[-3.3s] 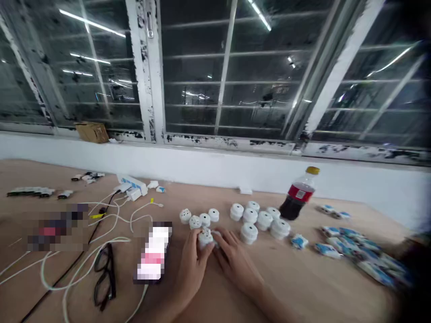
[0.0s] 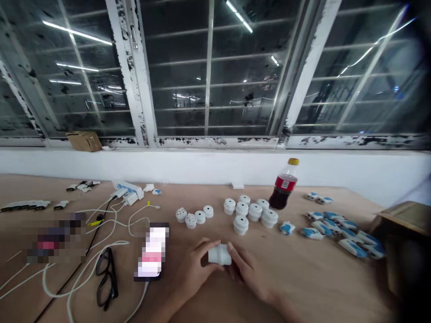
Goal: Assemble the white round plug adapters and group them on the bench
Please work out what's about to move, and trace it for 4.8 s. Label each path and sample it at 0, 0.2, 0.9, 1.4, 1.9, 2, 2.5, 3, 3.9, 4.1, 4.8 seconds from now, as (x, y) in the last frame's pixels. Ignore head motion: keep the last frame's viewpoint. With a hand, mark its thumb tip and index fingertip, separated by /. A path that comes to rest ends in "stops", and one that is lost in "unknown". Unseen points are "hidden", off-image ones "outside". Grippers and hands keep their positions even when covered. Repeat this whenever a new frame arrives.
white round adapter body: (213, 255) (211, 252) (212, 252) (213, 254) (259, 233) (255, 229) stops
white round adapter cap: (224, 255) (222, 252) (222, 251) (224, 252) (261, 228) (257, 224) stops
white round adapter body: (191, 220) (191, 220) (191, 220) (191, 220) (191, 220) (191, 220) (191, 220) (205, 228) (213, 244) (214, 244) (217, 251)
white round adapter cap: (200, 216) (200, 216) (200, 216) (200, 216) (200, 216) (200, 216) (200, 216) (217, 232) (225, 245) (224, 244) (228, 251)
left hand: (220, 263)/(221, 241) (220, 261)/(220, 240) (219, 261)/(220, 239) (217, 261)/(219, 242) (194, 238)/(189, 222) (193, 238)/(186, 221) (193, 229)/(189, 214) (212, 235)/(206, 222) (225, 255)/(218, 237) (225, 257)/(218, 235) (224, 263)/(225, 241)

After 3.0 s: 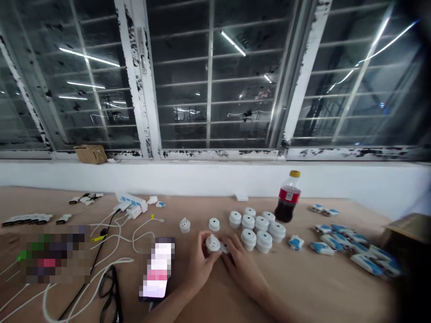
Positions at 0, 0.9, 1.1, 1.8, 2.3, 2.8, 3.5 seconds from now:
white round adapter body: (213, 243) (222, 261) (222, 261) (227, 268) (228, 269) (227, 267) (224, 265)
white round adapter cap: (225, 247) (235, 261) (234, 261) (238, 269) (240, 269) (237, 266) (231, 260)
left hand: (220, 250)/(213, 236) (235, 273)/(226, 252) (235, 275)/(226, 251) (234, 282)/(234, 257) (236, 283)/(236, 258) (232, 278)/(235, 256) (227, 273)/(226, 259)
right hand: (225, 250)/(216, 240) (238, 267)/(231, 252) (238, 266)/(231, 252) (238, 260)/(239, 276) (239, 258)/(241, 282) (237, 262)/(233, 263) (233, 268)/(234, 263)

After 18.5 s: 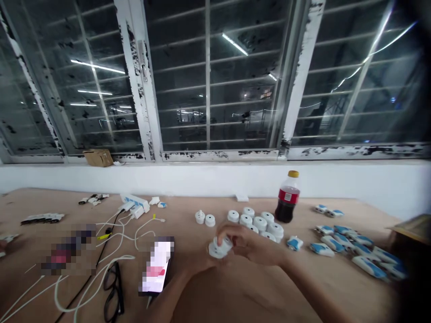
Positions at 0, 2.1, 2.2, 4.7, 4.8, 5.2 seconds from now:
white round adapter body: (266, 245) (266, 245) (266, 245) (214, 248) (213, 247) (202, 236)
white round adapter cap: (268, 237) (268, 237) (268, 237) (225, 242) (225, 246) (213, 229)
white round adapter body: (222, 243) (197, 227) stops
white round adapter cap: (216, 251) (206, 224) stops
left hand: (231, 261)/(227, 253) (245, 253)/(243, 237) (244, 253)/(241, 237) (220, 255)/(214, 243) (216, 252)/(211, 239) (202, 243)/(197, 229)

